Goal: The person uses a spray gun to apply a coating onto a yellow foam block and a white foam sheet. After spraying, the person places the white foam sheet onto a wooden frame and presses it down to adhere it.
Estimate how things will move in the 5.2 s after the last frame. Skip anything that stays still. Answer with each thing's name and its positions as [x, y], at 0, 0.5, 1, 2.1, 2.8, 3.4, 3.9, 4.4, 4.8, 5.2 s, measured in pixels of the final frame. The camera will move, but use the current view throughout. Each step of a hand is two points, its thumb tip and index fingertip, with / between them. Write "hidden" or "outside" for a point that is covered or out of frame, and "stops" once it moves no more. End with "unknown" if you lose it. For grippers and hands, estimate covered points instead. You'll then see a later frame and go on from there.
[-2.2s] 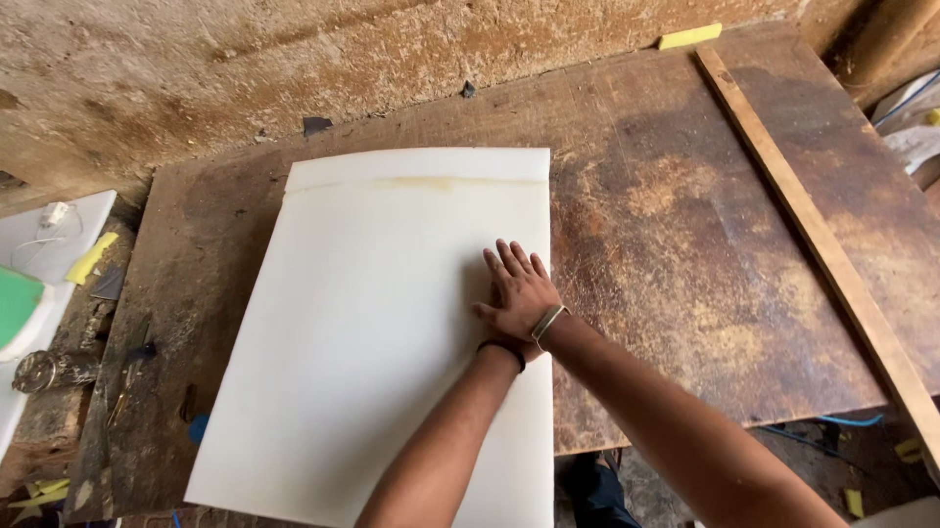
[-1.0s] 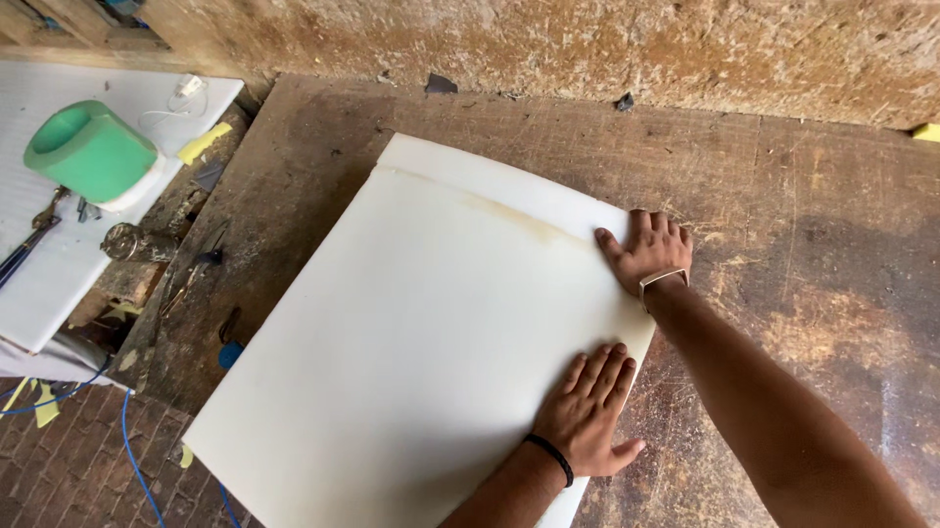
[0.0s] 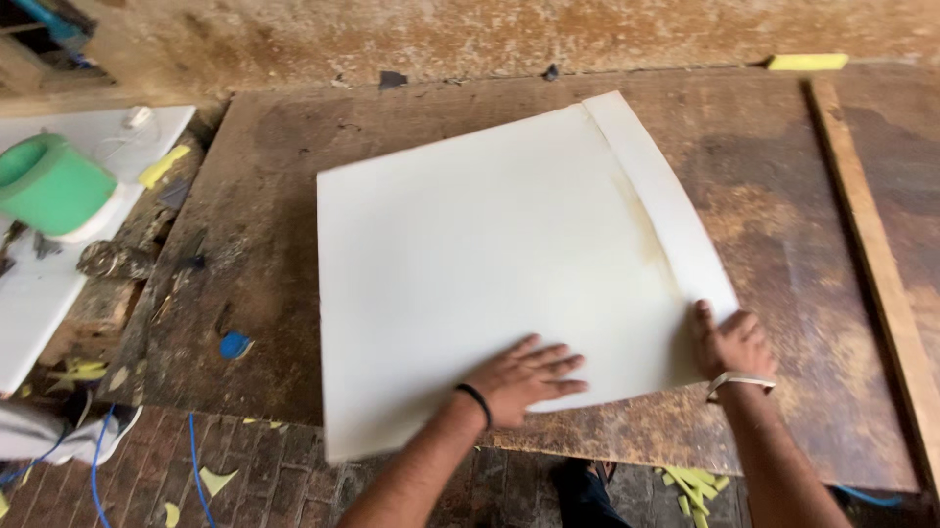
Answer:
white foam sheet glued on a brown base: [507, 271] [469, 214] [459, 198] [459, 233] [447, 234] [447, 240] [441, 233] [421, 220] [430, 234] [430, 234]
left hand: [520, 406]/[577, 383] [513, 323]/[490, 283] [550, 288]/[534, 214] [488, 332]/[445, 298] [491, 339]/[449, 300] [557, 332]/[504, 282] [594, 278]/[559, 245] [589, 282]/[561, 252] [571, 235]/[548, 198] [573, 277]/[567, 220]
right hand: [689, 305]/[731, 322] [574, 406]/[577, 383] [540, 216]/[540, 167] [512, 291]/[499, 245] [520, 284]/[502, 244] [598, 255]/[610, 255] [593, 311]/[605, 276] [590, 308]/[589, 267] [548, 233]/[536, 190] [528, 271]/[525, 210]

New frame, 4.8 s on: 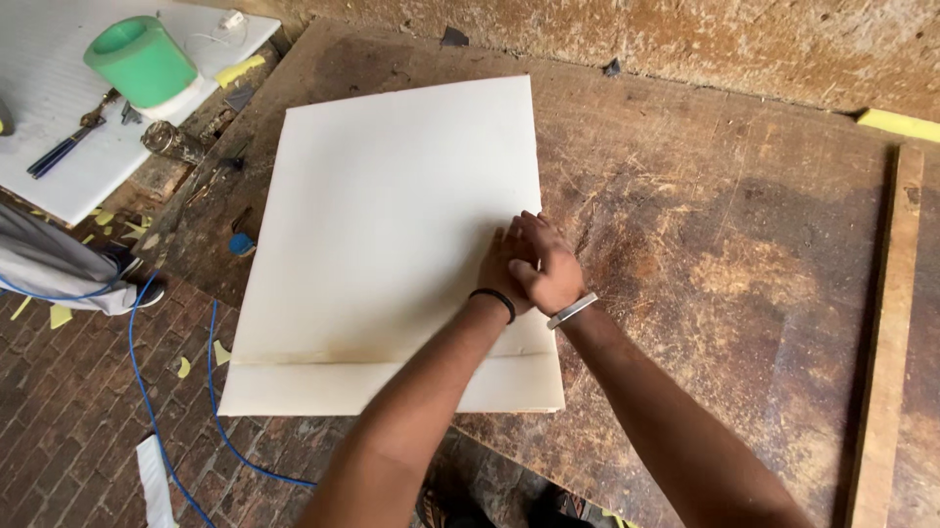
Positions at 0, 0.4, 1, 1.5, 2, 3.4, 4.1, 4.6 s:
left hand: [547, 272]/[539, 225] [550, 310]/[563, 250] [555, 206]/[551, 144] [547, 196]/[543, 137] [541, 123]/[528, 67] [538, 371]/[520, 306] [379, 326]/[367, 286] [377, 359]/[363, 316]
right hand: [511, 266]/[518, 215] [483, 296]/[506, 230] [471, 182]/[508, 130] [461, 165]/[498, 111] [466, 117]/[499, 93] [452, 361]/[488, 292] [357, 338]/[388, 281] [353, 371]/[383, 307]

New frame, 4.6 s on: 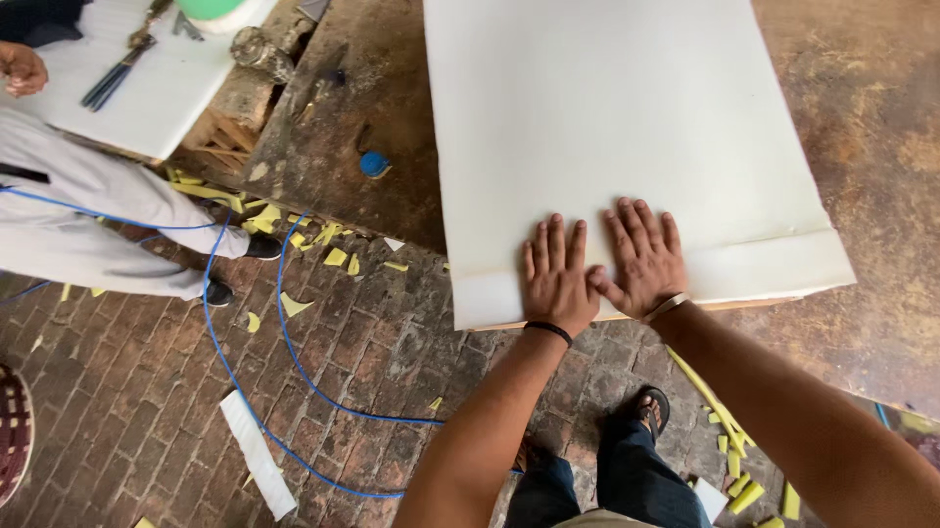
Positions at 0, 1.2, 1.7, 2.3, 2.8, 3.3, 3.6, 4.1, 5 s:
white foam sheet glued on a brown base: [617, 125] [663, 160] [677, 170] [680, 160] [652, 163] stops
long serrated cutting blade: [294, 147] [294, 147] [294, 147] [294, 147] [294, 147] [325, 171] [392, 208] [604, 359] [605, 337]
left hand: [594, 269]/[574, 225] [558, 353]/[547, 323] [539, 347]/[541, 336] [437, 264]/[436, 260] [330, 201]/[318, 188] [385, 230]/[385, 226] [485, 294]/[485, 284] [594, 366]/[602, 361] [622, 345]/[626, 345]
right hand: [591, 275]/[613, 209] [627, 318]/[648, 267] [622, 310]/[650, 274] [472, 226]/[488, 170] [490, 218]/[511, 163] [487, 202]/[506, 166] [475, 282]/[477, 251] [667, 424]/[671, 398] [657, 385]/[657, 361]

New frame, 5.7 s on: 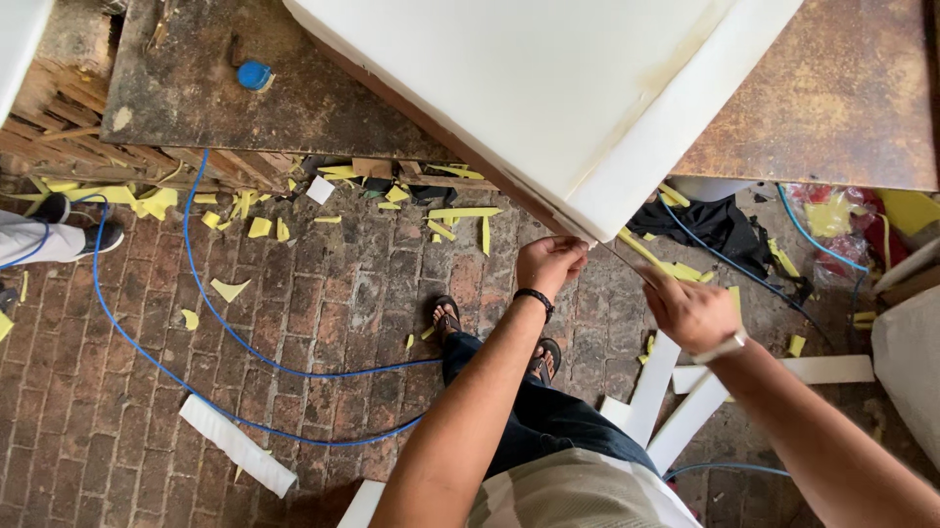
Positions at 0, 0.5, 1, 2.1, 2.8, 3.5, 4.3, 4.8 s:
white foam sheet glued on a brown base: [543, 51] [543, 51] [543, 51] [543, 51] [543, 51] [543, 51] [543, 51] [531, 29]
long serrated cutting blade: [605, 245] [564, 215] [572, 221] [643, 255] [619, 240] [593, 284] [236, 142] [202, 109]
small white foam offcut: hidden hidden hidden [590, 245] [583, 243] [516, 269] hidden hidden
left hand: [583, 246]/[581, 243] [587, 243]/[587, 242] [585, 244]/[583, 247] [578, 252]/[575, 256] [579, 240]/[572, 234] [516, 264]/[511, 252] [294, 181]/[297, 184] [355, 38]/[348, 16]
right hand: [636, 282]/[635, 259] [623, 265]/[621, 251] [625, 271]/[624, 259] [656, 284]/[659, 269] [654, 281]/[652, 266] [653, 327]/[648, 310] [368, 184]/[375, 175] [433, 82]/[481, 42]

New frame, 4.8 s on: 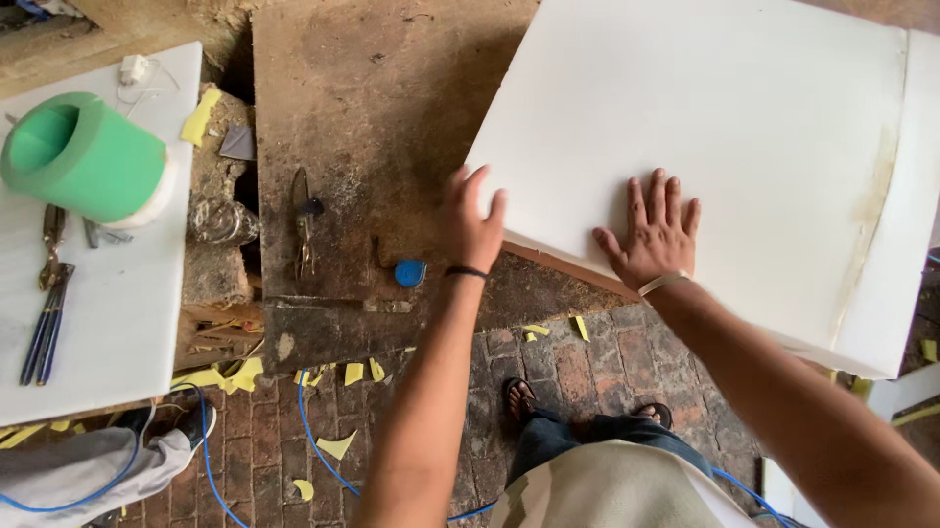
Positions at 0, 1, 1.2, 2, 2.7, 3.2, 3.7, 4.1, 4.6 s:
white foam sheet glued on a brown base: [705, 154] [734, 136] [703, 135] [759, 118] [752, 129] [799, 116] [851, 77] [893, 71] [908, 80]
left hand: [497, 194]/[480, 172] [613, 209]/[584, 157] [768, 285]/[764, 223] [800, 304]/[822, 249] [521, 157]/[468, 124] [617, 269]/[552, 256] [796, 274]/[793, 269] [658, 154]/[647, 129] [715, 209]/[651, 178]
right hand: [599, 222]/[639, 171] [673, 249]/[704, 210] [828, 270]/[872, 238] [840, 289]/[873, 253] [673, 329]/[713, 267] [858, 250]/[844, 197] [804, 226]/[857, 182] [839, 243]/[885, 197] [928, 159]/outside

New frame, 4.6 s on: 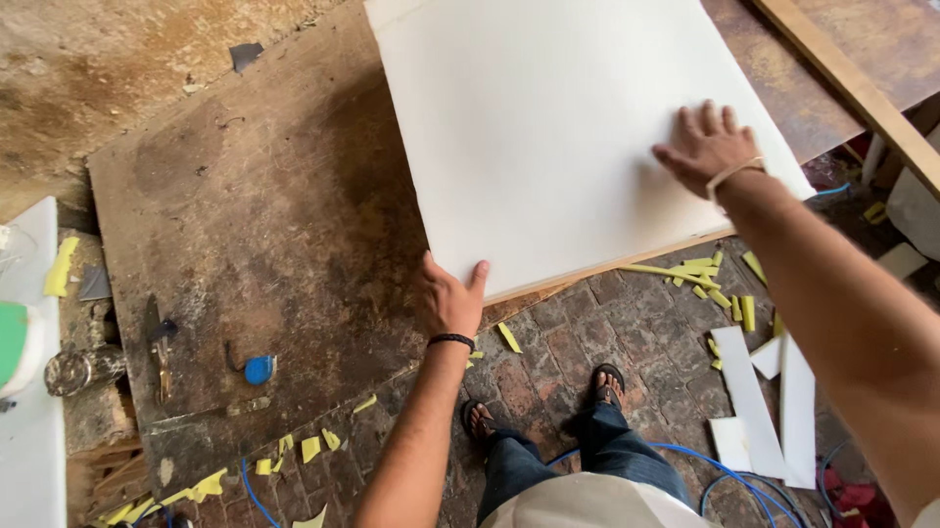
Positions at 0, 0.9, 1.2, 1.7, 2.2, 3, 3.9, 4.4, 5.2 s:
white foam sheet glued on a brown base: [566, 117] [576, 87] [610, 78] [587, 109] [587, 109] [587, 109] [527, 102] [502, 125] [499, 106]
left hand: [479, 255]/[424, 242] [488, 260]/[437, 232] [563, 288]/[520, 248] [583, 286]/[569, 225] [529, 182]/[518, 136] [488, 177]/[463, 141] [437, 211]/[450, 232] [501, 192]/[495, 176] [519, 198]/[503, 159]
right hand: [633, 165]/[660, 109] [577, 220]/[602, 165] [640, 184]/[655, 128] [548, 304]/[533, 259] [518, 320]/[511, 265] [530, 305]/[500, 262] [633, 283]/[599, 250] [539, 189]/[547, 147] [526, 184]/[534, 139]

